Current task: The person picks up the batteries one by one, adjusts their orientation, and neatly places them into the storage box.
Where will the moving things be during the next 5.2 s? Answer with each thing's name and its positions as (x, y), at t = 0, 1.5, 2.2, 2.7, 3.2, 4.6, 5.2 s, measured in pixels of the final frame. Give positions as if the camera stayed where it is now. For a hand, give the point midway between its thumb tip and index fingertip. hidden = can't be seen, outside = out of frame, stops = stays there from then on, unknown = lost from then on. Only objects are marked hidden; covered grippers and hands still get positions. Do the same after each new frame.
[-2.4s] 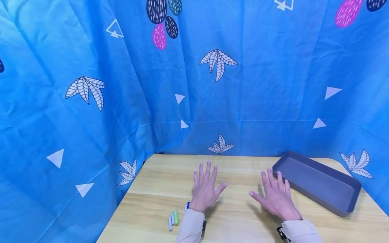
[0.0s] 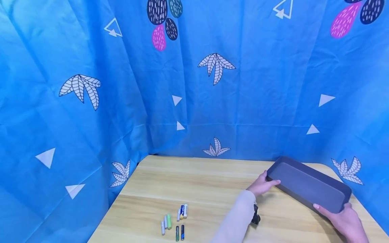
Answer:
dark gray storage tray: (309, 186) (283, 189) (269, 190) (257, 189) (246, 188) (240, 187) (241, 186)
left hand: (272, 176) (251, 190) (238, 199) (227, 202) (218, 204) (211, 199) (184, 195)
right hand: (333, 208) (310, 206) (295, 202) (282, 200) (270, 197) (261, 197) (261, 196)

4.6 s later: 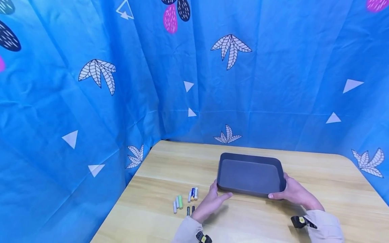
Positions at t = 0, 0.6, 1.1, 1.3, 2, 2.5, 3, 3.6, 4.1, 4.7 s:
pale gray battery: (175, 207) (175, 207) (175, 207) (175, 207) (175, 205) (175, 205) (185, 185) (213, 169) (224, 165) (228, 167)
left hand: (221, 185) (195, 180) (173, 196) (174, 198) (174, 208) (174, 208) (184, 188) (212, 172) (223, 168) (226, 170)

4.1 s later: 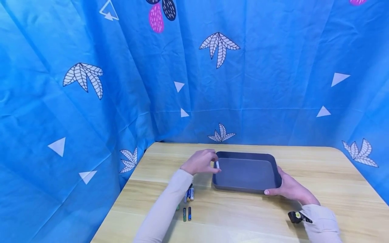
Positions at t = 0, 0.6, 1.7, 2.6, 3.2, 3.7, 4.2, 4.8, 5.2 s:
left hand: (217, 167) (220, 169) (220, 173) (220, 173) (221, 173) (220, 173) (215, 164) (191, 184) (192, 195)

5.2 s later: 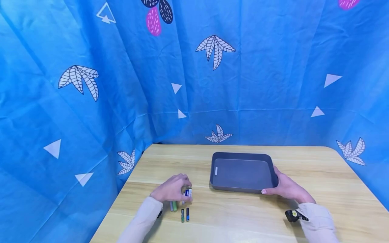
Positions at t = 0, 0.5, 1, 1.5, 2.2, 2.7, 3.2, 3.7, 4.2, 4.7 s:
white battery: (190, 194) (190, 195) (193, 186) (202, 168) (217, 165) (219, 169) stops
left hand: (189, 194) (189, 197) (192, 188) (201, 170) (215, 167) (217, 170) (217, 172) (217, 172) (217, 171) (208, 160)

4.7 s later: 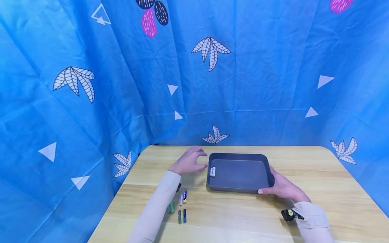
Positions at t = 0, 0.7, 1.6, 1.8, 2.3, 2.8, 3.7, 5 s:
blue and yellow battery: (185, 196) (185, 196) (185, 196) (185, 196) (186, 191) (194, 178) (210, 166) (216, 171)
left hand: (205, 161) (185, 181) (183, 200) (184, 200) (184, 195) (193, 182) (209, 168) (214, 172)

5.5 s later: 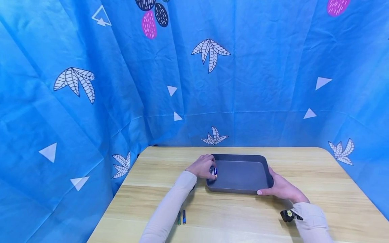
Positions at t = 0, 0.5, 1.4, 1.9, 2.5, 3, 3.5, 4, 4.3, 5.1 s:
light green battery: (171, 208) (171, 208) (171, 208) (171, 208) (171, 208) (171, 208) (171, 206) (173, 199) (178, 190) (196, 170)
left hand: (213, 174) (214, 174) (205, 167) (183, 172) (172, 197) (171, 207) (170, 211) (172, 204) (177, 195) (195, 173)

